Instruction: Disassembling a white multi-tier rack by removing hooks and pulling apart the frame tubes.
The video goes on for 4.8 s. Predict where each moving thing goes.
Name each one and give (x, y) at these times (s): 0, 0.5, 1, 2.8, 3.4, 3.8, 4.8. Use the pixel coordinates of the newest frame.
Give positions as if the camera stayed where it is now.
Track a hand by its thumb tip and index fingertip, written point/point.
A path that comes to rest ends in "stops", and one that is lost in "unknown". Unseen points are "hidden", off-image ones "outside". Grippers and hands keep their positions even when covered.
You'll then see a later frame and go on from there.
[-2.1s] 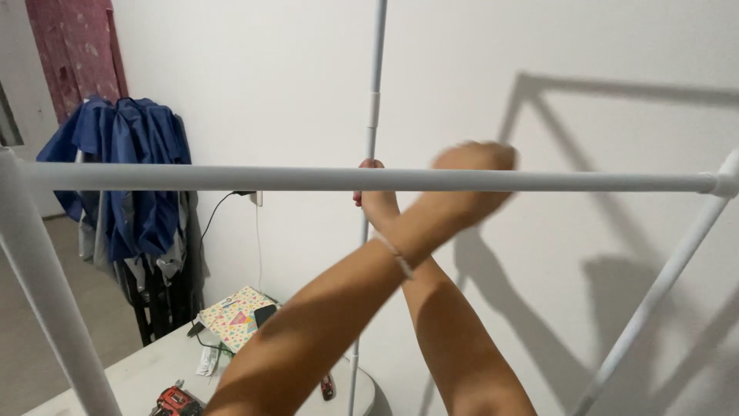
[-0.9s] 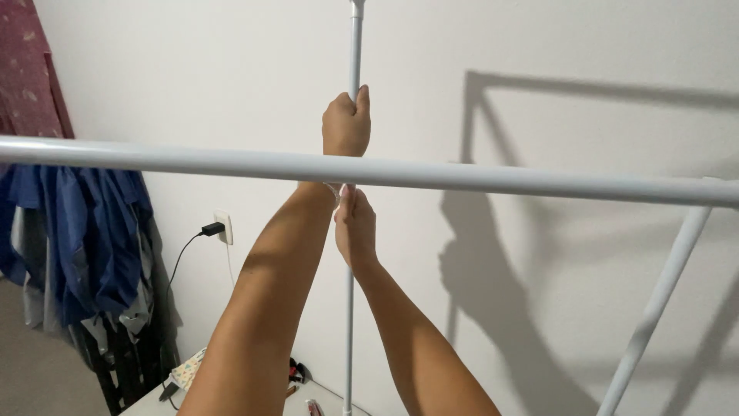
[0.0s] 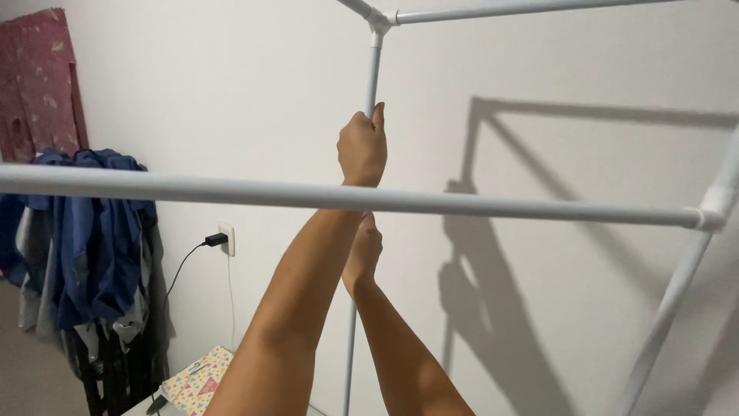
white tube rack frame section: (404, 150) (411, 151) (412, 160) hidden hidden hidden outside
long white tube: (369, 200) (362, 204) (347, 231) hidden hidden outside outside
left hand: (377, 106)/(376, 133) (371, 106)/(369, 127) (356, 101)/(353, 114) unknown

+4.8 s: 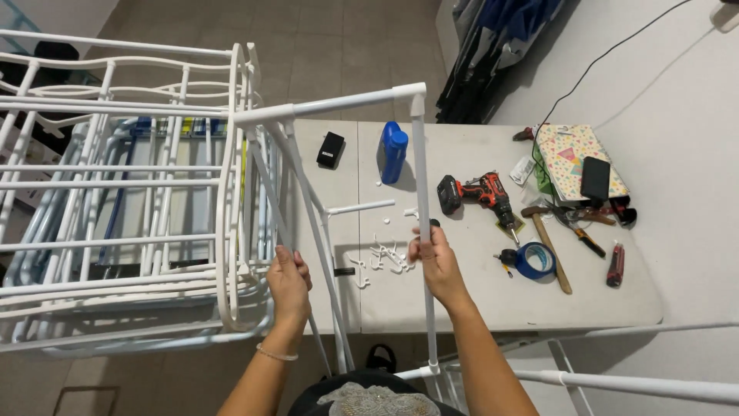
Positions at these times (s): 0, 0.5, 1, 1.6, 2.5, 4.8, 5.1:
white tube rack frame section: (346, 231) (354, 232) (351, 234) (372, 202) (391, 194) hidden hidden
short white tube: (364, 207) (385, 202) (373, 210) (441, 218) (631, 243) hidden hidden
long white tube: (425, 237) (442, 238) (440, 245) (473, 234) (396, 270) hidden hidden
blue tape roll: (535, 261) (535, 261) (535, 261) (535, 261) (535, 261) (548, 239) (537, 244)
left hand: (275, 249)/(301, 262) (289, 248)/(312, 266) (293, 256)/(314, 275) (294, 213)/(323, 230) (278, 61)/(366, 120) unknown

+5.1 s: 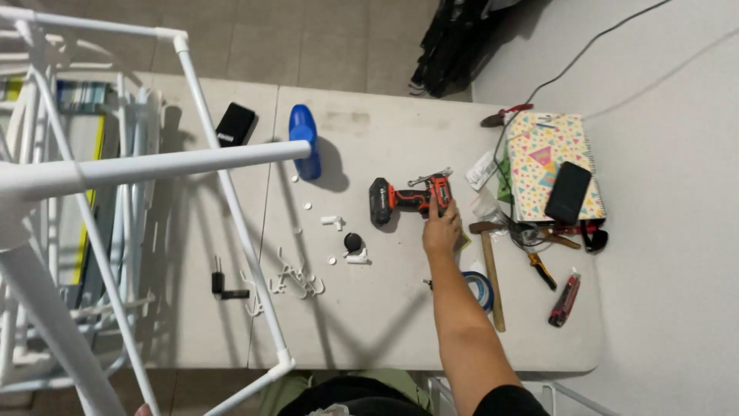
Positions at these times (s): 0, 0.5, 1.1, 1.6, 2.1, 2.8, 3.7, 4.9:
white tube rack frame section: hidden hidden (114, 283) (114, 255) (118, 232) (109, 234) (151, 266) (210, 261)
short white tube: hidden hidden (277, 170) (272, 185) (280, 180) (246, 162) (281, 212) (326, 274)
long white tube: hidden hidden (215, 226) (222, 221) (221, 212) (231, 205) (244, 252) (274, 253)
orange and black cordless drill: (416, 200) (456, 180) (457, 188) stops
blue plastic bottle: (304, 141) (304, 141) (304, 141) (304, 141) (320, 130) (403, 137) stops
black caster wheel: (353, 243) (353, 243) (374, 234) (446, 225) stops
pile of white plastic hooks: (289, 281) (289, 281) (289, 281) (289, 281) (289, 281) (289, 281) (296, 270) (358, 220)
right hand: (428, 222)/(433, 197) (469, 202)/(477, 180) (374, 236)/(365, 231) (387, 204)/(399, 190) (311, 147)/(339, 128) (401, 141)/(436, 129) (291, 296)/(266, 288) (291, 210)/(299, 183)

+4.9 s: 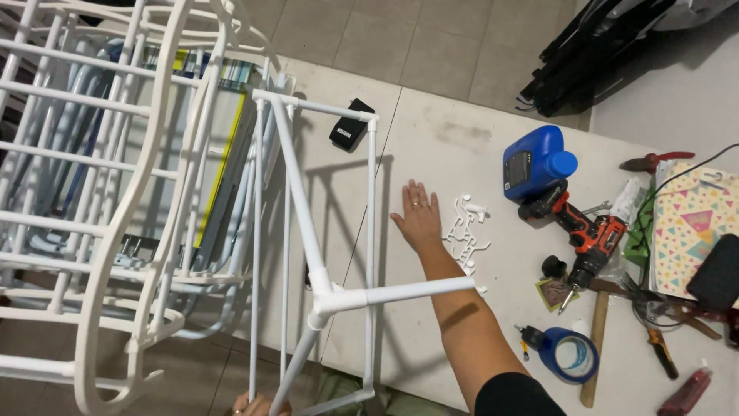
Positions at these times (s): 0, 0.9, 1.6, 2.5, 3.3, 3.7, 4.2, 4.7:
white tube rack frame section: (312, 248) (326, 274) (308, 288) (296, 294) (266, 277) (288, 268) (313, 253) (334, 252)
short white tube: (418, 289) (389, 315) (359, 380) (359, 381) (406, 269) (414, 268) (424, 267) (424, 267)
long white tube: (371, 254) (384, 281) (373, 285) (361, 307) (331, 288) (360, 279) (404, 248) (415, 254)
left hand: (276, 405)/(285, 414) (284, 389)/(287, 374) (336, 346)/(323, 372) (320, 353)/(301, 380) (249, 339)/(285, 347) (253, 356)/(266, 382) (224, 344)/(270, 354) (249, 356)/(280, 374)
right hand: (392, 214)/(404, 188) (338, 313)/(358, 298) (329, 364)/(362, 386) (332, 365)/(356, 373) (396, 268)/(399, 259) (403, 249)/(401, 245) (412, 204)/(401, 197) (428, 210)/(416, 207)

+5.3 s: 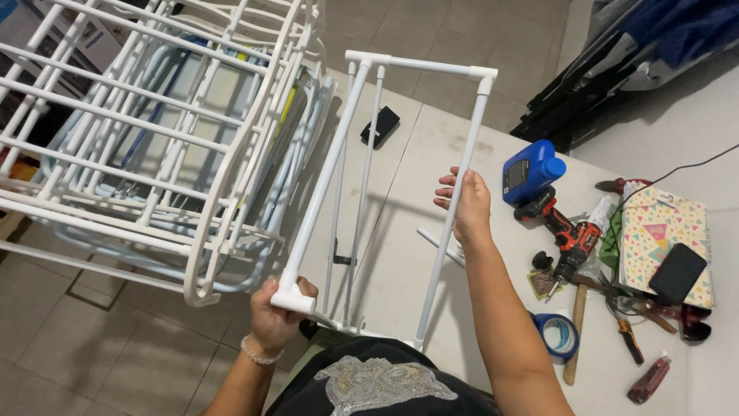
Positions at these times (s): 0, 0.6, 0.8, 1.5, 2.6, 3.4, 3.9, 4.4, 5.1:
white tube rack frame section: (375, 196) (405, 179) (401, 188) (390, 261) (367, 281) (380, 193) (368, 169) (410, 166) (358, 187)
long white tube: (453, 214) (536, 162) (501, 190) (471, 258) (444, 285) (576, 193) (642, 182) (580, 175) (452, 167)
left hand: (276, 280)/(287, 311) (298, 282)/(320, 279) (313, 269)/(286, 228) (352, 187)/(339, 231) (295, 163)/(315, 201) (444, 288)/(417, 290) (410, 224)/(416, 223) (376, 240)/(375, 254) (338, 280)/(336, 285)
right hand: (472, 171)/(453, 172) (533, 150)/(515, 155) (491, 183)/(485, 182) (366, 233)/(366, 215) (444, 327)/(431, 285) (558, 249)/(538, 265) (642, 203)/(597, 212) (562, 215)/(524, 221) (431, 267)/(423, 286)

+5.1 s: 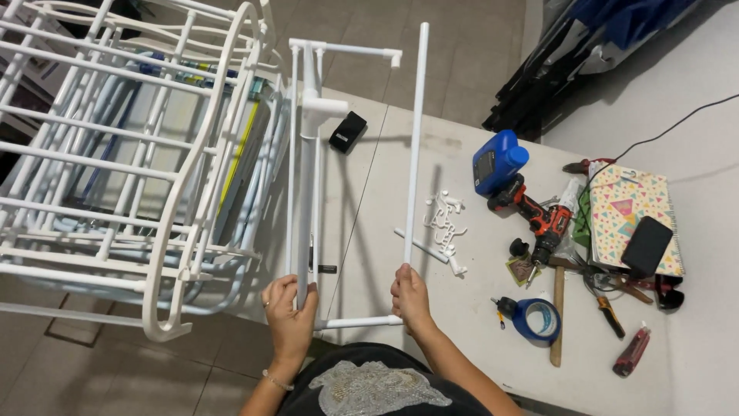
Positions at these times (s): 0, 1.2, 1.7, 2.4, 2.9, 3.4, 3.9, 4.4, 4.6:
white tube rack frame section: (323, 191) (280, 207) (274, 212) (282, 211) (278, 208) (279, 203) (274, 203) (271, 218) (269, 213)
long white tube: (415, 162) (394, 161) (379, 164) (376, 180) (391, 154) (387, 153) (383, 152) (402, 211) (385, 206)
left hand: (312, 286)/(310, 291) (312, 280)/(327, 300) (311, 290)/(308, 322) (317, 294)/(310, 321) (312, 297)/(307, 321) (343, 291)/(354, 307) (344, 309)/(355, 316) (330, 311)/(342, 317) (327, 311)/(341, 317)
right hand: (405, 262)/(399, 282) (362, 257)/(353, 268) (346, 249)/(359, 269) (341, 253)/(355, 266) (350, 256)/(363, 276) (357, 234)/(360, 259) (361, 230)/(373, 248) (389, 249)/(382, 251) (378, 258)/(374, 265)

